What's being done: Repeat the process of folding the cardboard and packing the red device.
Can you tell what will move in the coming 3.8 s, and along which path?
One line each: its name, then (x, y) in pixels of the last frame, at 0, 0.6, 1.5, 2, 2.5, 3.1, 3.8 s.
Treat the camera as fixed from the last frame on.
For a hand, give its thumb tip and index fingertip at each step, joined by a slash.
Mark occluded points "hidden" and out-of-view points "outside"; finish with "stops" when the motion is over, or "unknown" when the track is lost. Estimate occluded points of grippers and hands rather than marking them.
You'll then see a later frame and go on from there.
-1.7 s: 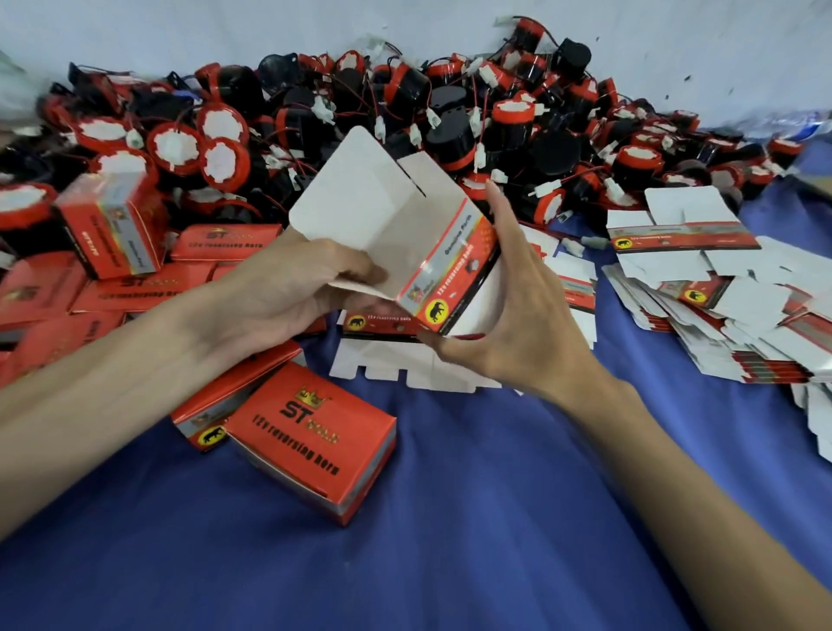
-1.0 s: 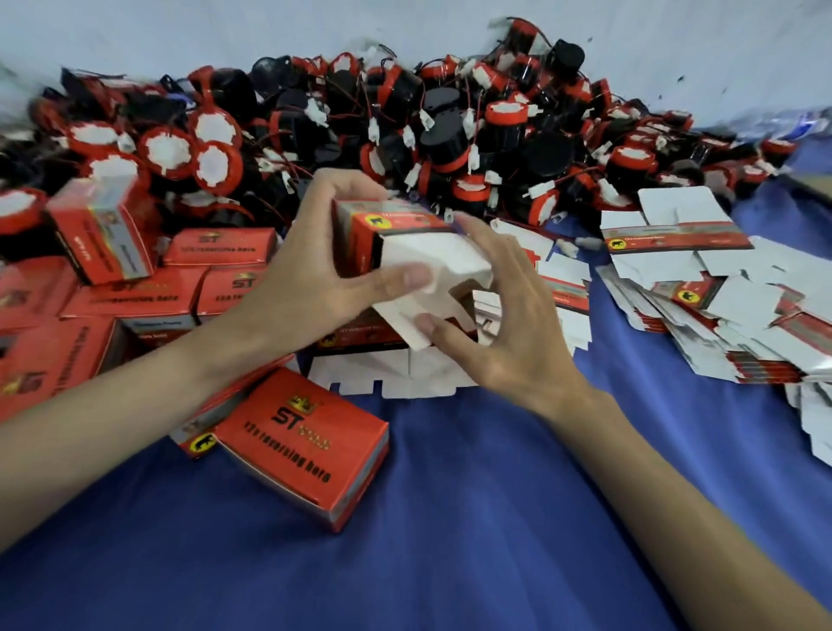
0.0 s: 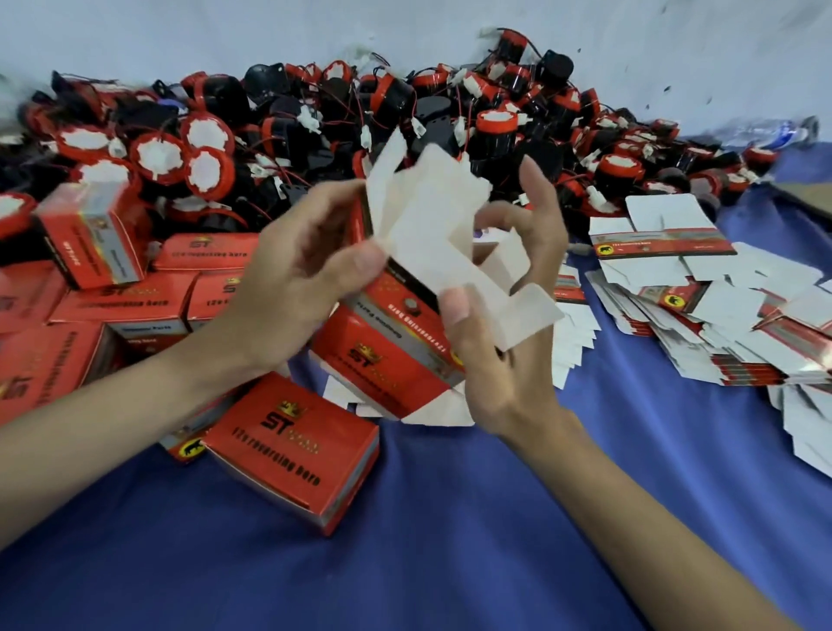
red cardboard horn box: (410, 306) (392, 304) (385, 319) (388, 334) (382, 349) (374, 331) (381, 334)
left hand: (389, 217)/(395, 188) (384, 247)/(408, 185) (359, 248)/(371, 161) (379, 245)/(421, 228) (389, 241)/(424, 257) (356, 214)/(393, 240) (398, 235)/(394, 277)
right hand: (458, 251)/(499, 184) (443, 251)/(471, 191) (437, 296)/(461, 220) (433, 283)/(406, 226) (431, 253)/(382, 260) (422, 262)/(412, 252) (433, 274)/(411, 292)

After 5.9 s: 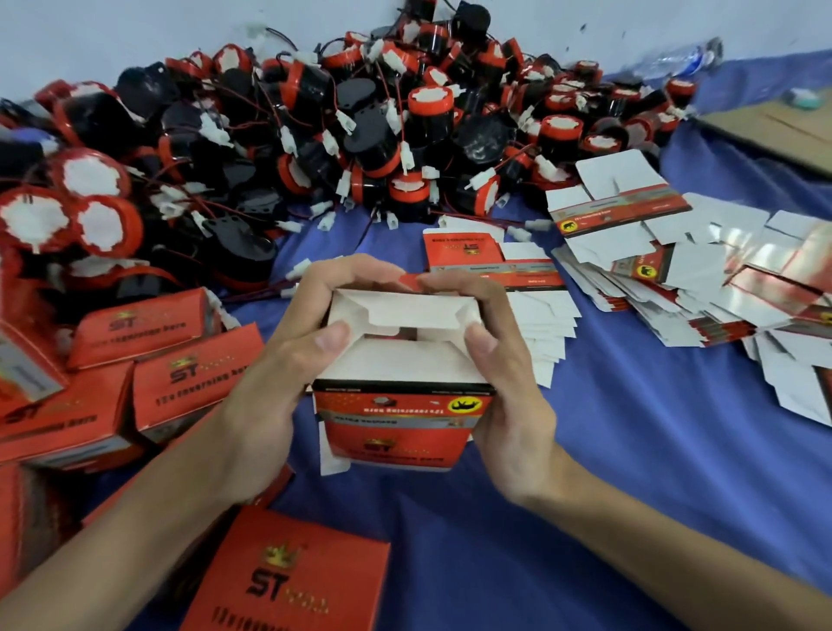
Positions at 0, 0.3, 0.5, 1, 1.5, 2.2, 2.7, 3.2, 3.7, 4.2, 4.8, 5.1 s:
red cardboard horn box: (403, 371) (401, 370) (404, 382) (399, 386) (419, 372) (443, 358) (440, 357) (436, 360) (436, 386) (454, 302) (443, 347) (429, 341)
left hand: (452, 308)/(434, 321) (336, 306)/(375, 310) (334, 282)/(377, 326) (369, 323)/(381, 372) (455, 437)/(401, 284) (432, 404)/(421, 267) (426, 371)/(424, 275) (418, 393)/(427, 287) (442, 409)/(424, 282) (370, 302)/(347, 217) (411, 351)/(422, 335) (392, 332)/(414, 350)
right hand: (451, 314)/(423, 278) (474, 329)/(404, 318) (437, 360)/(399, 327) (413, 347)/(404, 355) (456, 341)/(445, 254) (447, 339)/(402, 295) (421, 350)/(396, 301) (410, 349)/(389, 314) (427, 384)/(379, 334) (437, 334)/(424, 273) (434, 366)/(410, 326) (400, 404)/(394, 356)

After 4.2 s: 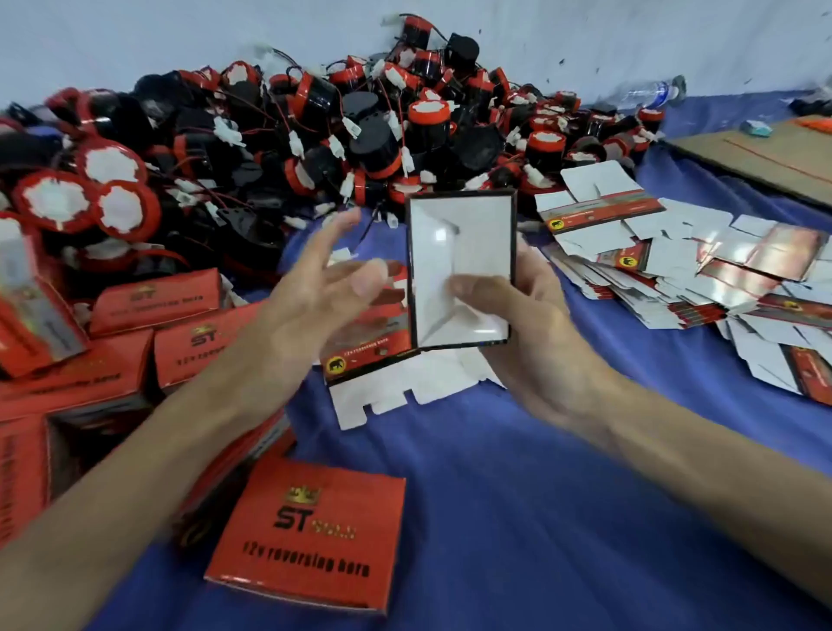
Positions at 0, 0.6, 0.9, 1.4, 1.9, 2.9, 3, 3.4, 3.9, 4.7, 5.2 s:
red cardboard horn box: (460, 269) (452, 306) (440, 299) (424, 317) (404, 309) (424, 322) (421, 323) (416, 308) (425, 322) stops
red and black wired horn: hidden hidden hidden hidden hidden hidden (338, 136) (345, 138) (360, 211) (473, 144) (550, 73)
left hand: (386, 266)/(364, 194) (424, 307)/(431, 300) (408, 287)/(428, 304) (455, 406)/(428, 267) (414, 370)/(376, 257) (420, 379)/(380, 303) (420, 377)/(385, 295) (423, 371)/(385, 281) (420, 374)/(391, 280) (426, 377)/(392, 276) (425, 381)/(392, 282)
right hand: (448, 292)/(432, 248) (445, 321)/(421, 289) (411, 360)/(406, 317) (408, 381)/(422, 381) (368, 139)/(388, 119) (368, 224)/(364, 229) (332, 145)/(331, 124) (344, 181)/(338, 130) (369, 238)/(372, 216) (467, 181)/(480, 100) (564, 44)/(562, 12)

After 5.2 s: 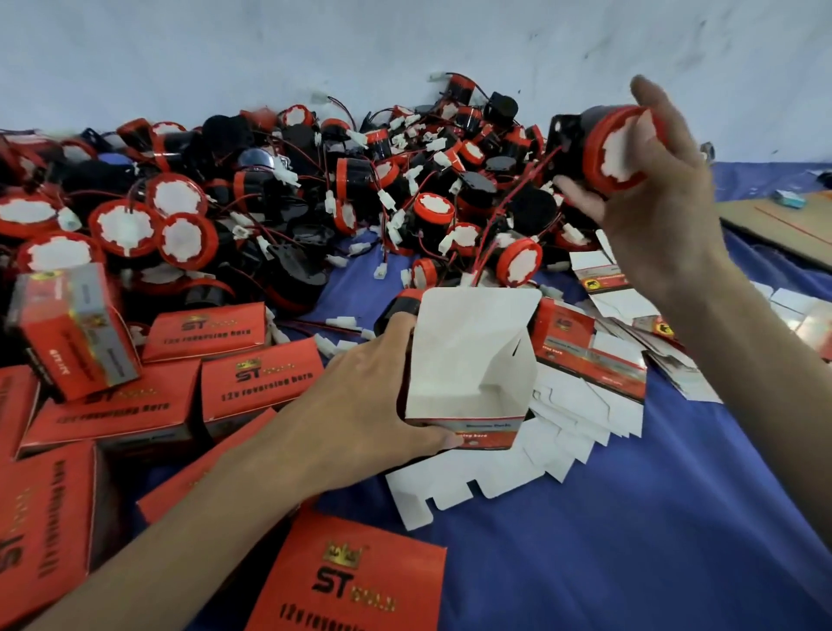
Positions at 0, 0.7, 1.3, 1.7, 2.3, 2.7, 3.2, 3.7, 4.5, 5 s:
red cardboard horn box: (468, 380) (478, 365) (456, 364) (454, 398) (463, 402) (468, 390) (459, 398) (467, 393) stops
red and black wired horn: (605, 150) (613, 147) (522, 249) (439, 342) (448, 384) (451, 387) (451, 388) (460, 386) (450, 393) (451, 393)
left hand: (464, 439)/(441, 337) (474, 430)/(455, 317) (456, 434)/(444, 325) (463, 439)/(449, 319) (466, 384)/(442, 338) (473, 397)/(436, 340) (475, 397)/(437, 343) (481, 402)/(441, 342) (482, 418)/(423, 347) (479, 414)/(424, 348)
right hand: (621, 126)/(619, 97) (579, 199)/(591, 72) (524, 283)/(484, 222) (423, 392)/(427, 304) (479, 389)/(442, 360) (540, 356)/(551, 335) (434, 339)/(475, 356) (470, 345)/(493, 355) (555, 352)/(533, 344) (450, 317)/(454, 297)

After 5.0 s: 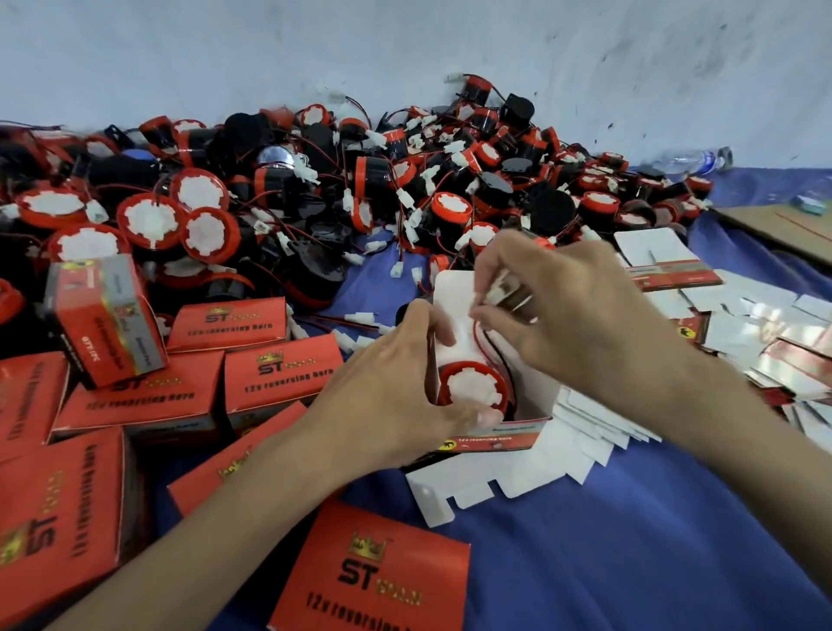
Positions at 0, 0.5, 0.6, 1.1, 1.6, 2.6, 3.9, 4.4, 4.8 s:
red cardboard horn box: (491, 390) (489, 393) (489, 394) (481, 397) (488, 385) (488, 368) (467, 391) (473, 399) (483, 400)
red and black wired horn: (473, 390) (472, 393) (475, 394) (475, 386) (480, 384) (491, 380) hidden hidden hidden
left hand: (501, 413)/(446, 345) (474, 390)/(452, 338) (475, 393)/(450, 338) (472, 398)/(449, 336) (485, 426)/(462, 336) (482, 348)/(464, 342) (494, 406)/(482, 349) (488, 403)/(493, 337) (491, 412)/(499, 331)
right hand: (473, 314)/(477, 295) (480, 305)/(482, 305) (479, 305)/(478, 303) (420, 371)/(434, 377) (443, 387)/(430, 402) (516, 332)/(492, 336) (519, 364)/(492, 341) (489, 401)/(487, 358) (501, 405)/(489, 371)

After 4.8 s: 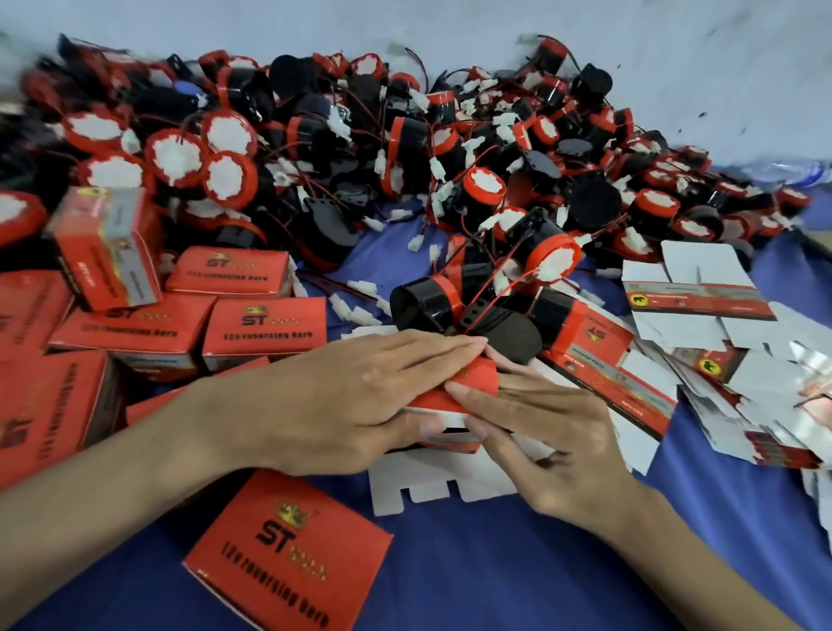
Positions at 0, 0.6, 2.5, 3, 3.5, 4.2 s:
red cardboard horn box: (451, 397) (454, 406) hidden (446, 406) (399, 270) (254, 248)
flat red and white box blank: (435, 471) (435, 471) (435, 471) (435, 471) (435, 471) (508, 347)

